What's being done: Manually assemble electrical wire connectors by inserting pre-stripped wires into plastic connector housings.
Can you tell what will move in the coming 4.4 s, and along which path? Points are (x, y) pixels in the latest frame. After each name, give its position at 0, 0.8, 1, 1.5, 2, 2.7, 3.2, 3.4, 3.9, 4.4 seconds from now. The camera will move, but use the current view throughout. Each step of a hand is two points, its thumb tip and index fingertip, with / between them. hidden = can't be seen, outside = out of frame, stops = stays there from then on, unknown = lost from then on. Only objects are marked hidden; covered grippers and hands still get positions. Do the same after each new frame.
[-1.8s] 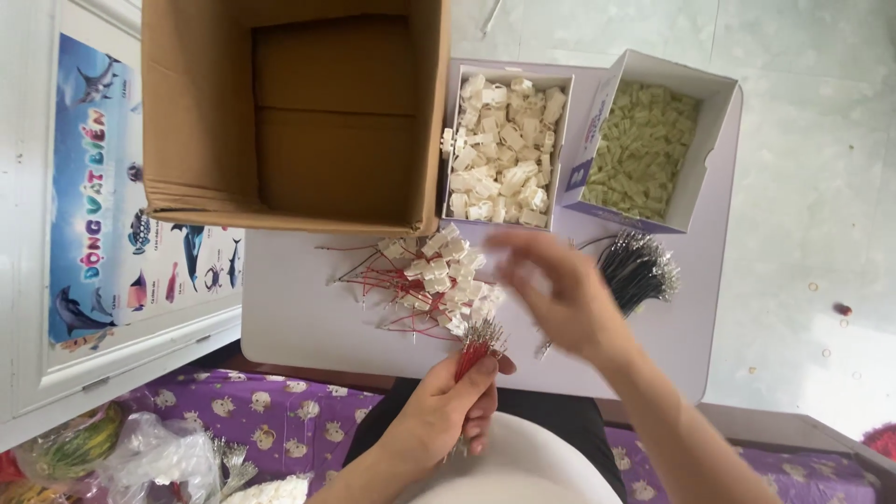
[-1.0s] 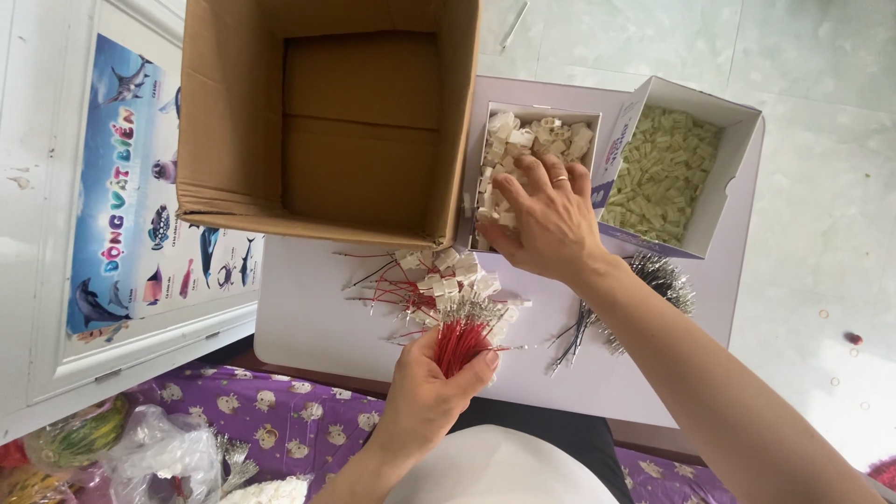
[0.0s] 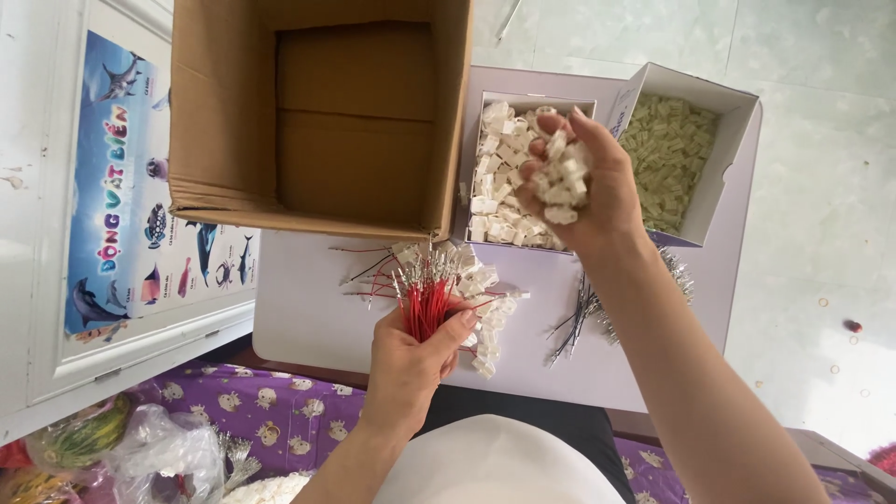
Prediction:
bundle of red wires: (426, 305) (454, 293) (458, 298) (462, 301) (472, 298) (465, 284) (475, 290) (476, 292) (486, 297) (482, 289)
handful of white connector housings: (561, 176) (574, 317) (573, 318) (568, 314) (565, 317) (577, 320) (577, 341) (578, 342) (572, 344) (568, 349)
left hand: (468, 316)/(468, 314) (495, 302)/(489, 298) (495, 308)/(488, 308) (493, 307)/(487, 309) (497, 301)/(487, 299) (495, 294)/(494, 294) (504, 300)/(495, 304) (509, 305)/(501, 304) (519, 313)/(503, 313) (514, 309)/(504, 312)
right hand: (571, 117)/(541, 119) (563, 288)/(543, 258) (560, 284)/(543, 262) (559, 273)/(543, 262) (547, 276)/(542, 273) (578, 279)/(555, 271) (566, 302)/(535, 290) (559, 307)/(537, 277) (559, 296)/(543, 312) (539, 306)/(534, 331)

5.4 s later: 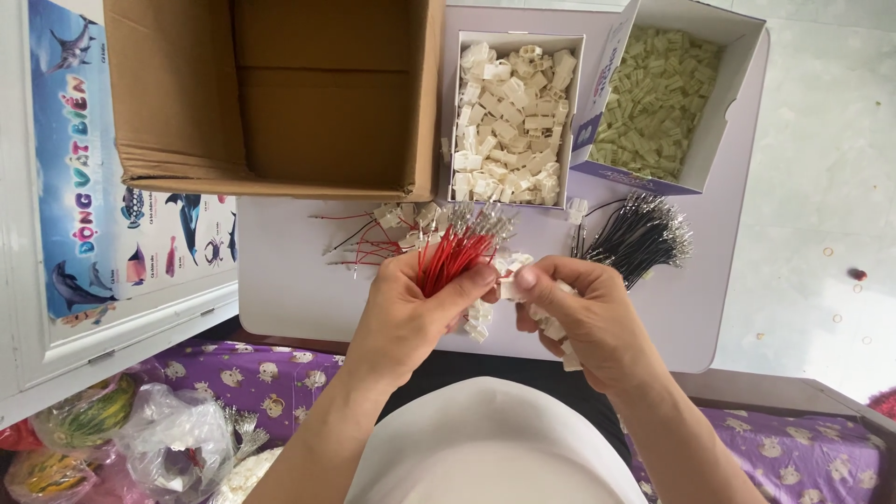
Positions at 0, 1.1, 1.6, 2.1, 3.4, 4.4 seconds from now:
bundle of red wires: (454, 256) (459, 266) (458, 267) (461, 266) (467, 273) (449, 262)
handful of white connector housings: (554, 319) (578, 307) (581, 318) (571, 323) (571, 319) (571, 307)
left hand: (485, 273)/(489, 286) (488, 289)/(487, 294) (487, 291)/(486, 299) (490, 288)/(488, 298) (496, 294)/(500, 300) (480, 280)/(474, 282)
right hand: (528, 268)/(520, 297) (577, 268)/(536, 262) (559, 277)/(529, 258) (547, 284)/(522, 260) (531, 291)/(512, 278) (575, 273)/(544, 259)

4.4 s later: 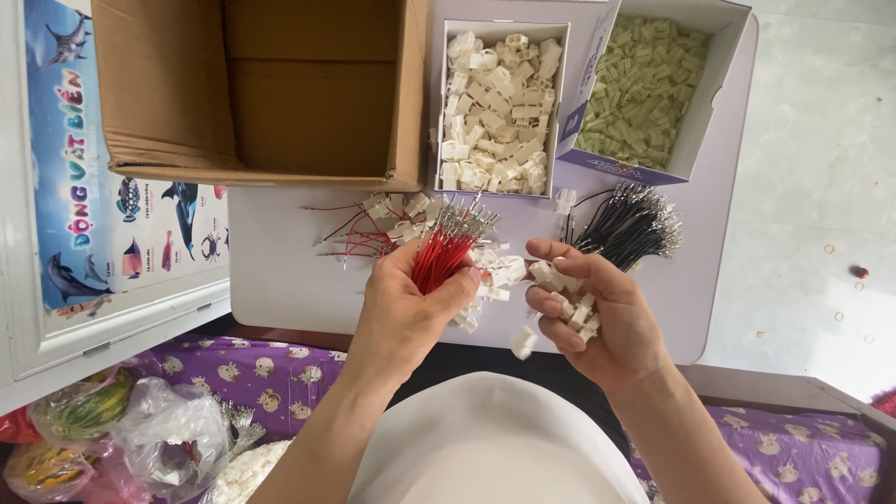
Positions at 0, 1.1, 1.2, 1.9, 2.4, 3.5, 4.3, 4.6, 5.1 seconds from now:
bundle of red wires: (444, 253) (354, 257) (360, 256) (413, 259) (452, 267) (452, 260) (439, 249) (435, 252) (448, 262)
handful of white connector housings: (567, 298) hidden hidden (540, 297) (536, 296) (539, 287) (541, 302) (549, 279) (572, 287)
left hand: (475, 271)/(470, 273) (389, 268)/(386, 266) (397, 268)/(395, 270) (450, 279)/(443, 282) (478, 280)/(475, 278) (483, 279)/(487, 276) (469, 258)/(471, 268) (466, 263)/(462, 273) (472, 274)/(471, 289)
right hand: (572, 265)/(540, 250) (395, 321)/(402, 316) (434, 286)/(430, 298) (522, 247)/(520, 247) (528, 241)/(532, 253) (515, 247)/(525, 262) (517, 250)/(507, 252) (569, 241)/(531, 224) (557, 266)/(535, 243)

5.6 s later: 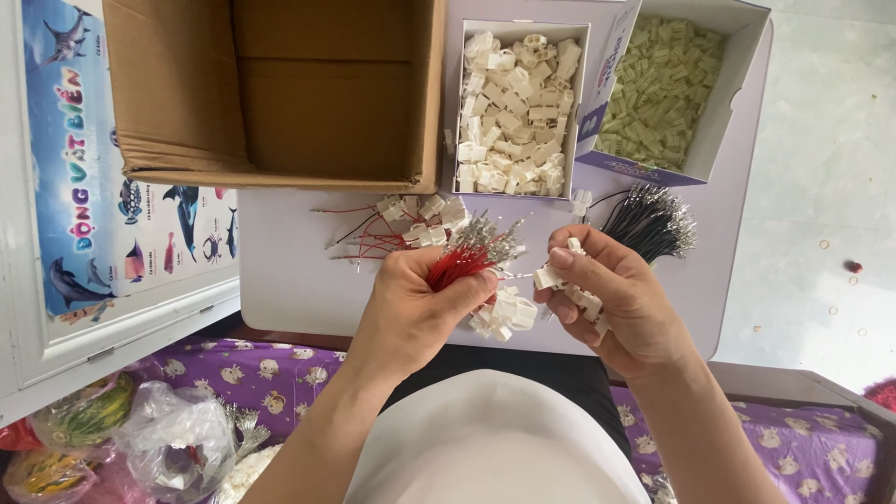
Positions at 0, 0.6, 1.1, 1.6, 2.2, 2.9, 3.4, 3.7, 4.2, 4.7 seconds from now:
bundle of red wires: (463, 262) (475, 271) (478, 279) (483, 282) (481, 277) (486, 280) (482, 282) (473, 275) stops
handful of white connector housings: (578, 291) (554, 299) (560, 308) (550, 309) (558, 311) (548, 310) (550, 313) (559, 310) (553, 310) (565, 297)
left hand: (491, 278)/(488, 295) (500, 287)/(494, 294) (501, 300)/(505, 295) (494, 301)/(496, 296) (493, 296)/(498, 295) (497, 299)/(501, 292) (495, 299)/(485, 298) (490, 284)/(490, 294) (492, 287)/(483, 297) (510, 284)/(515, 276)
right hand: (562, 253)/(555, 250) (533, 266)/(533, 251) (539, 277)/(543, 258) (530, 278)/(538, 260) (543, 278)/(536, 254) (534, 268)/(536, 253) (529, 269)/(537, 249) (544, 258)/(546, 247) (542, 262)/(541, 245) (541, 276)/(531, 268)

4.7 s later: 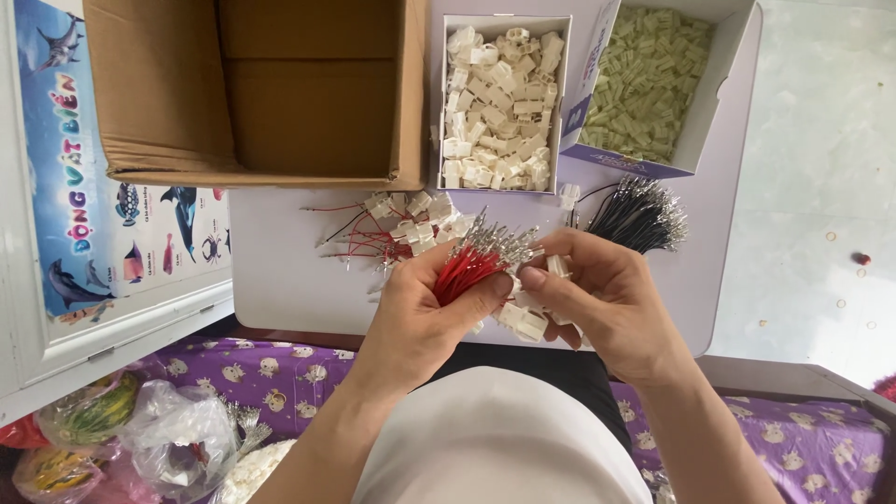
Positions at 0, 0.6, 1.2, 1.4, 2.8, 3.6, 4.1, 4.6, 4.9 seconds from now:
handful of white connector housings: (559, 293) (554, 294) (556, 289) (557, 288) (603, 317) (599, 320) (593, 326) stops
left hand: (502, 281)/(507, 273) (501, 294)/(502, 286) (497, 301)/(505, 287) (500, 298)/(508, 284) (491, 288)/(487, 290) (496, 287)/(486, 287) (498, 284)/(496, 287) (493, 276)/(488, 273) (494, 281)/(486, 278)
right hand: (534, 273)/(525, 265) (533, 276)/(525, 277) (521, 291)/(510, 278) (519, 282)/(511, 277) (572, 277)/(547, 257) (564, 282)/(545, 254) (556, 278)/(531, 255) (555, 270)/(536, 248) (560, 269)/(536, 249)

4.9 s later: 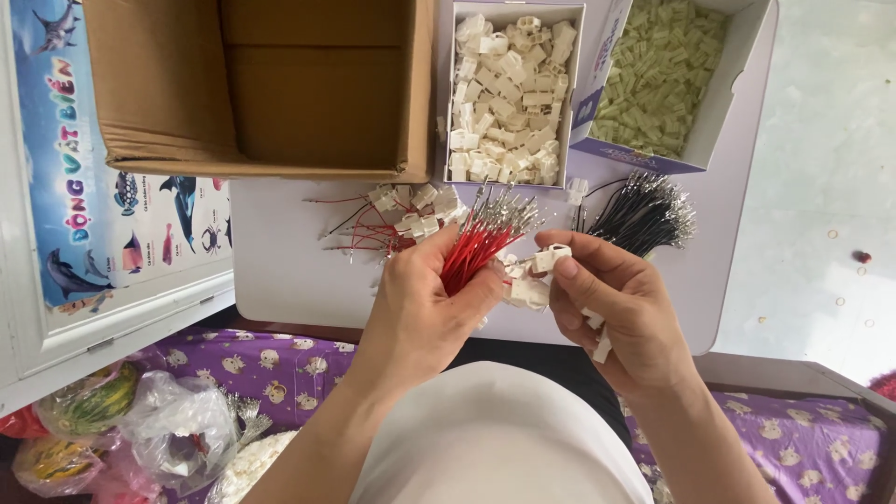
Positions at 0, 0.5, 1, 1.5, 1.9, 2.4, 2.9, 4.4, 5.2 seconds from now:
bundle of red wires: (475, 252) (483, 256) (478, 252) (483, 253) (485, 261) (472, 253) (482, 259) (487, 278) (454, 251)
handful of white connector housings: (595, 319) (584, 328) (583, 329) (586, 317) (583, 307) (580, 316) (580, 318) (561, 317) (572, 278)
left hand: (500, 275)/(492, 272) (503, 273)/(496, 274) (502, 277)/(502, 268) (504, 272)/(509, 275) (502, 282)/(500, 274) (496, 270)/(496, 263) (501, 274)/(488, 263) (500, 285)/(488, 270) (483, 262)/(481, 258)
right hand: (567, 263)/(543, 243) (541, 275)/(522, 254) (540, 275)/(520, 255) (554, 267)/(528, 270) (552, 252)/(539, 259) (545, 261)/(530, 256) (557, 256)/(544, 256) (541, 261)/(528, 259) (591, 246)/(548, 227)

